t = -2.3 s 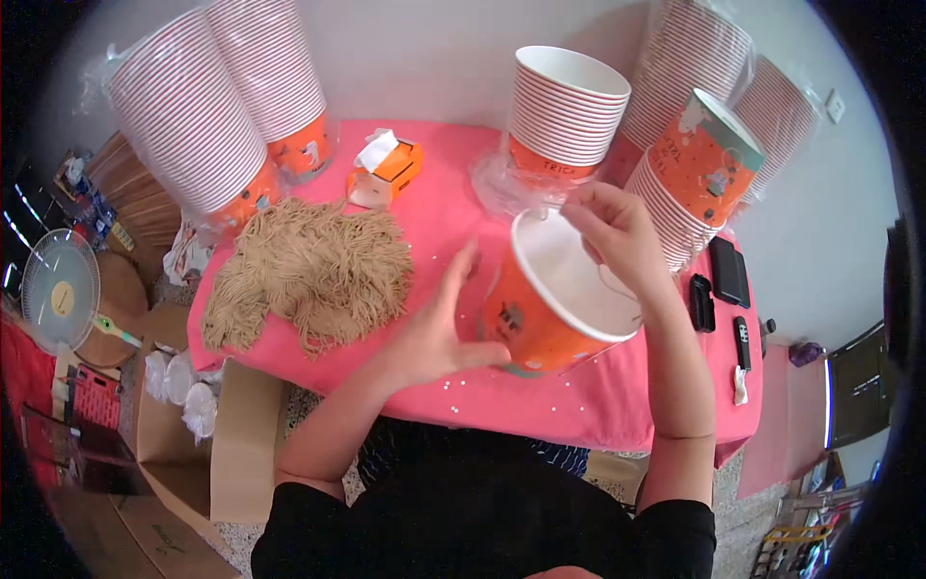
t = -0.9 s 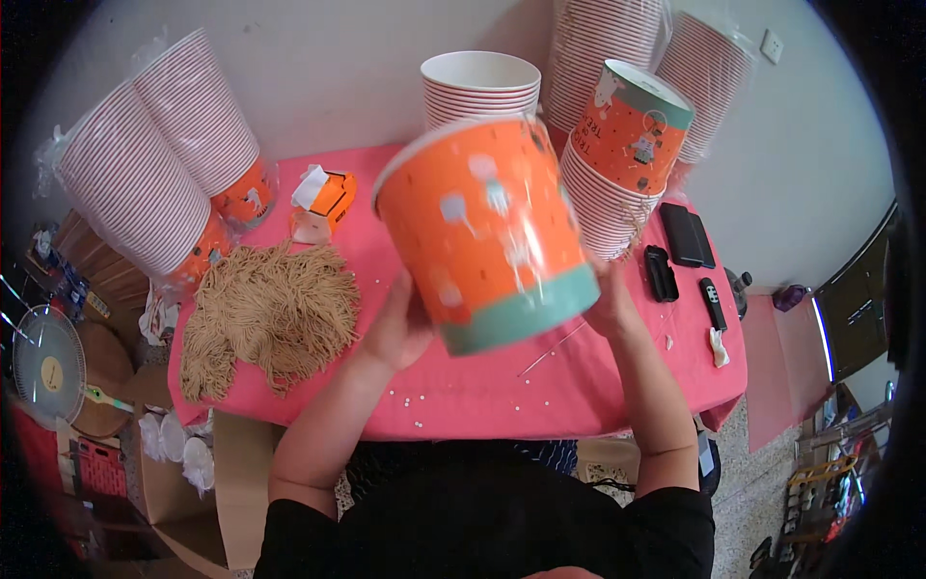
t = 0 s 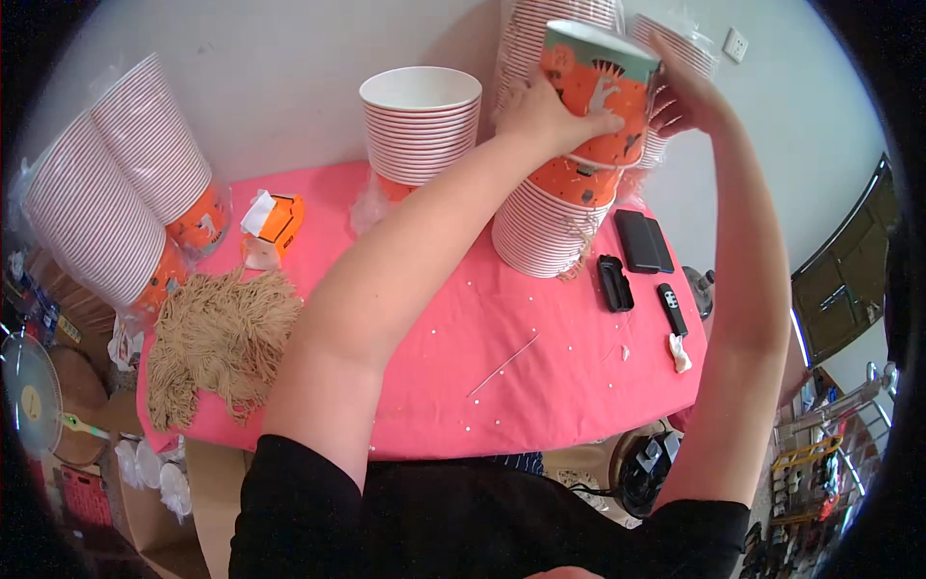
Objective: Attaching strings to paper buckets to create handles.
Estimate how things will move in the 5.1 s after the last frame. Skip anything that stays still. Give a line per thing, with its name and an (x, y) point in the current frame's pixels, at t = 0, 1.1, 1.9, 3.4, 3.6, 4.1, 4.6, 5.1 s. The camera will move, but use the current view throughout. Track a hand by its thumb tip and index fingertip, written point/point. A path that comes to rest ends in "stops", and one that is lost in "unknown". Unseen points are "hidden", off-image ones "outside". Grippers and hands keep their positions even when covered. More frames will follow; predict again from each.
orange paper bucket: (596, 98) (577, 134) stops
orange paper bucket: (420, 93) (411, 91) (406, 76) (388, 291) (394, 286) (407, 293) (410, 287) (400, 319)
tan string: hidden hidden hidden hidden (358, 395) (349, 378) (363, 369) (349, 399)
left hand: (612, 132)/(534, 65) (462, 328)/(460, 284) (381, 342)/(381, 330) (429, 442)/(433, 429) (480, 445)/(487, 435) (385, 364)/(378, 362) (395, 359)/(384, 346) (334, 354)/(327, 326)
right hand: (650, 33)/(650, 100) (458, 102)/(455, 93) (440, 59)/(452, 56) (472, 317)/(450, 275) (474, 303)/(460, 277) (460, 330)/(446, 308) (473, 322)/(457, 312) (435, 402)/(412, 384)

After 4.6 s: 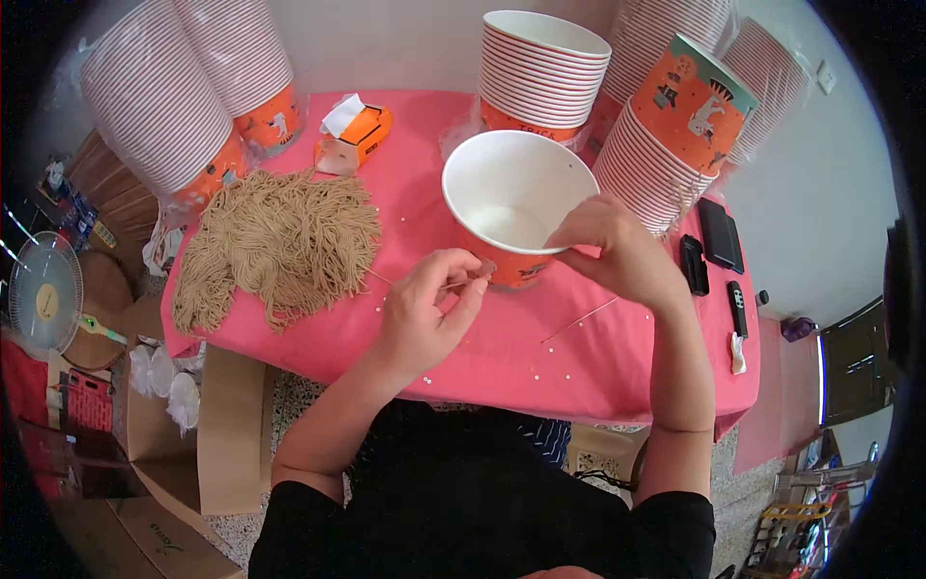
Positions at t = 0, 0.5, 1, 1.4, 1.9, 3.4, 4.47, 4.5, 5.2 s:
orange paper bucket: (518, 206) (493, 241) (501, 248) (498, 247) (529, 202) (511, 214) stops
tan string: (441, 288) (412, 323) (386, 287) (388, 286) hidden (437, 252) (448, 254) stops
left hand: (480, 284)/(471, 267) (407, 269)/(404, 239) (423, 314)/(412, 280) (424, 318)/(421, 284) (464, 251)/(455, 226) (452, 260)/(444, 242) (462, 251)/(454, 231) (465, 251)/(458, 232) (468, 249)/(464, 247)
right hand: (568, 261)/(556, 245) (508, 342)/(489, 317) (478, 336)/(448, 297) (482, 336)/(443, 307) (544, 290)/(486, 253) (511, 242)/(499, 238) (488, 232)/(491, 231) stops

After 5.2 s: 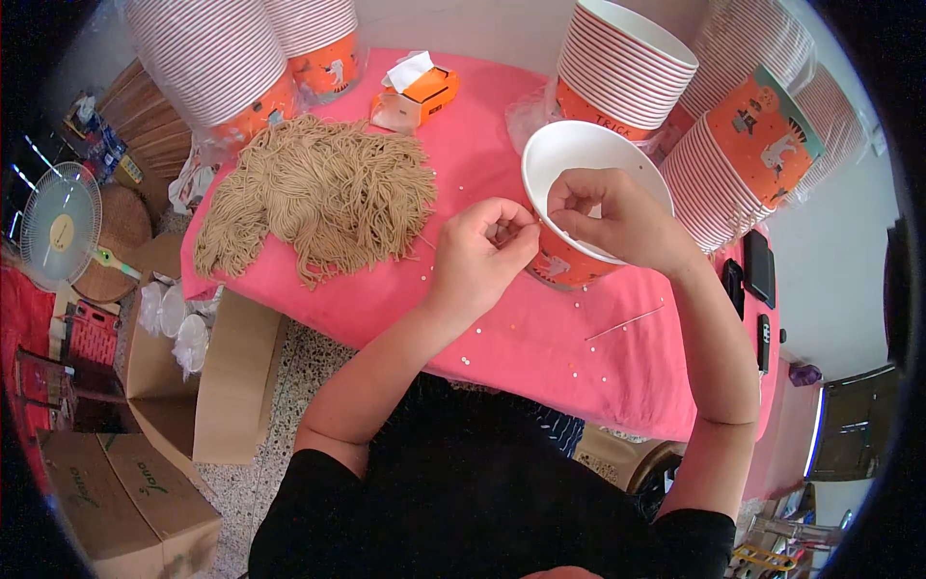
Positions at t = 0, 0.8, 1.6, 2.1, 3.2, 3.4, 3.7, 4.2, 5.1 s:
orange paper bucket: (590, 204) (593, 206) (613, 239) (562, 215) stops
tan string: (515, 232) (518, 228) (665, 252) (653, 290) (532, 267) (548, 266) (556, 239) (545, 238) (511, 258)
left hand: (532, 230)/(528, 228) (498, 250)/(500, 223) (555, 281)/(552, 239) (494, 244)/(525, 196) (498, 238)/(498, 235) (513, 243)/(518, 234) (541, 270)/(542, 259) (518, 248)/(527, 248) (505, 278)/(511, 257)
right hand: (563, 221)/(560, 220) (682, 174)/(683, 161) (807, 178)/(803, 159) (804, 276)/(798, 273) (588, 278)/(587, 271) (590, 260)/(592, 255) (583, 227)/(578, 221) (562, 284)/(568, 269) (546, 300)/(535, 273)

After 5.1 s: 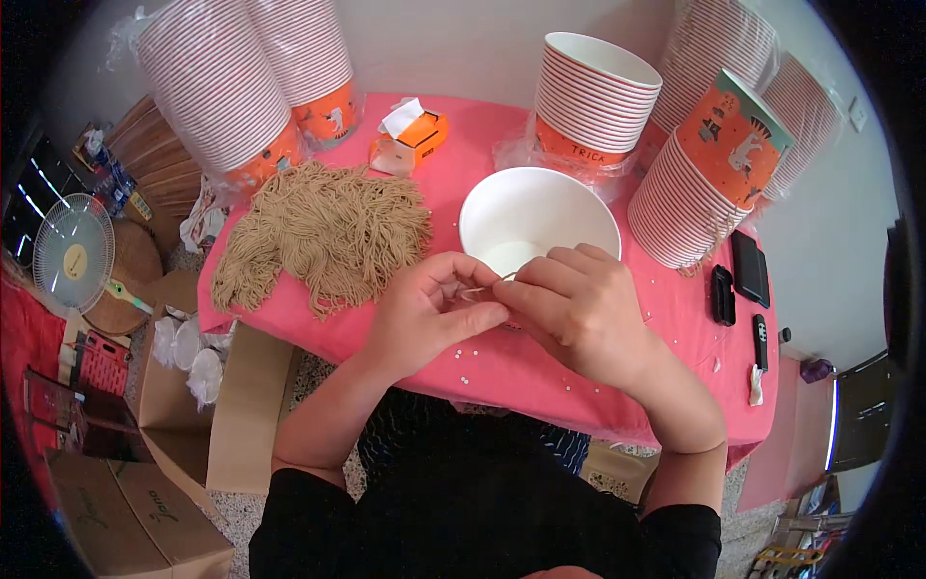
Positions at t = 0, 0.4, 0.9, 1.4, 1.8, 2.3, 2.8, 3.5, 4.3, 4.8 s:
tan string: (495, 282) (484, 289) (483, 286) (529, 337) (526, 337) (500, 295) (504, 296) (509, 280) (512, 280) (513, 294)
left hand: (492, 301)/(496, 281) (492, 304)/(496, 268) (489, 299)/(485, 272) (488, 292)/(484, 280) (486, 292)/(484, 281) (477, 294)/(479, 297) (488, 289)/(495, 290) (491, 282)/(489, 272) (499, 284)/(498, 282) (486, 283)/(488, 281)
right hand: (527, 316)/(516, 293) (521, 301)/(519, 284) (501, 287)/(512, 289) (494, 278)/(512, 288) (489, 283)/(518, 294) (515, 318)/(522, 301) (518, 303)/(522, 291) (527, 289)/(533, 277) (537, 281)/(540, 266) (532, 291)/(535, 279)

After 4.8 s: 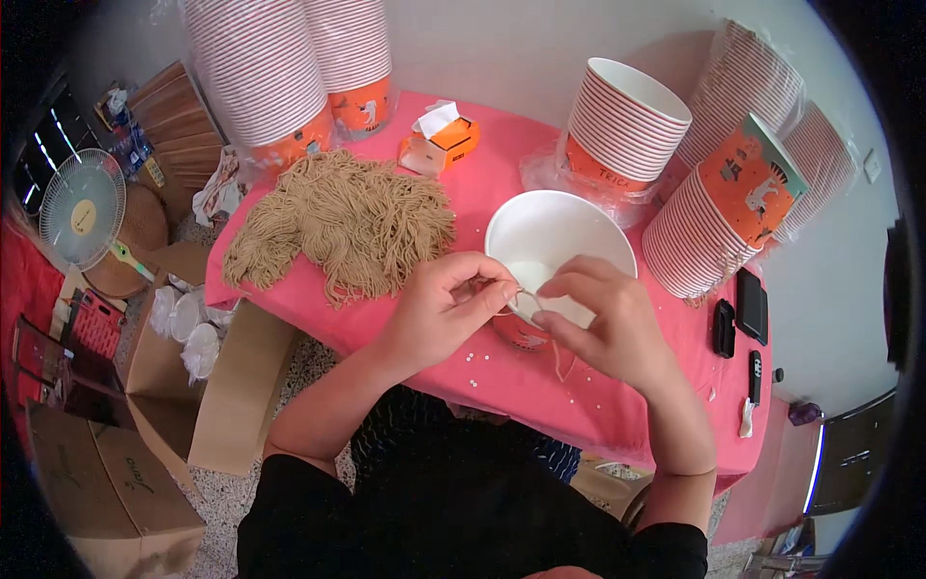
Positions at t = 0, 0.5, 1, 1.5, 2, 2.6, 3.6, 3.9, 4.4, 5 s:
tan string: (535, 304) (558, 286) (550, 277) (558, 304) (580, 273) (612, 234) (583, 258) (564, 265) (552, 253) (486, 232)
left hand: (510, 291)/(512, 289) (542, 292)/(539, 282) (529, 297)/(526, 282) (545, 314)/(544, 301) (521, 327)/(515, 319) (539, 350)/(556, 332) (536, 235)/(530, 233) (506, 246)/(497, 244) (491, 234)/(485, 225) (591, 299)/(585, 296)
right hand: (554, 303)/(558, 292) (573, 291)/(579, 280) (574, 306)/(575, 274) (568, 309)/(575, 280) (615, 285)/(618, 246) (652, 220)/(661, 215) (645, 302)/(637, 291) (651, 302)/(647, 305) (656, 282)/(642, 294) (638, 273)/(642, 286)

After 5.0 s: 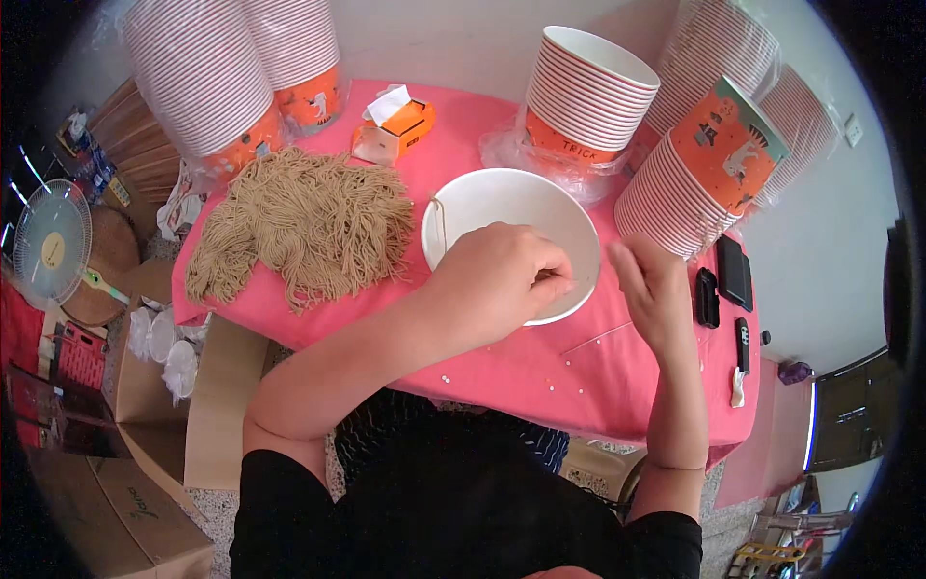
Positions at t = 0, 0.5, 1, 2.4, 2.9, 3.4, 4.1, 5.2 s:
orange paper bucket: (509, 249) (495, 260) (498, 258) (488, 265) (488, 263) (499, 241) (478, 225) (478, 225)
tan string: (441, 220) (423, 239) (424, 238) (412, 246) (412, 237) (526, 282) (504, 206) (482, 201)
left hand: (562, 282)/(555, 279) (562, 280)/(554, 286) (572, 282)/(567, 286) (559, 287)/(557, 290) (520, 294)/(543, 277) (546, 332)/(512, 314) (488, 212)/(490, 221) (464, 246)/(474, 268)
right hand: (611, 250)/(617, 263) (592, 266)/(588, 286) (593, 266)/(587, 286) (577, 308)/(574, 294) (613, 295)/(610, 292) (599, 241)/(596, 237) (519, 219)/(521, 222) (494, 248)/(471, 202)

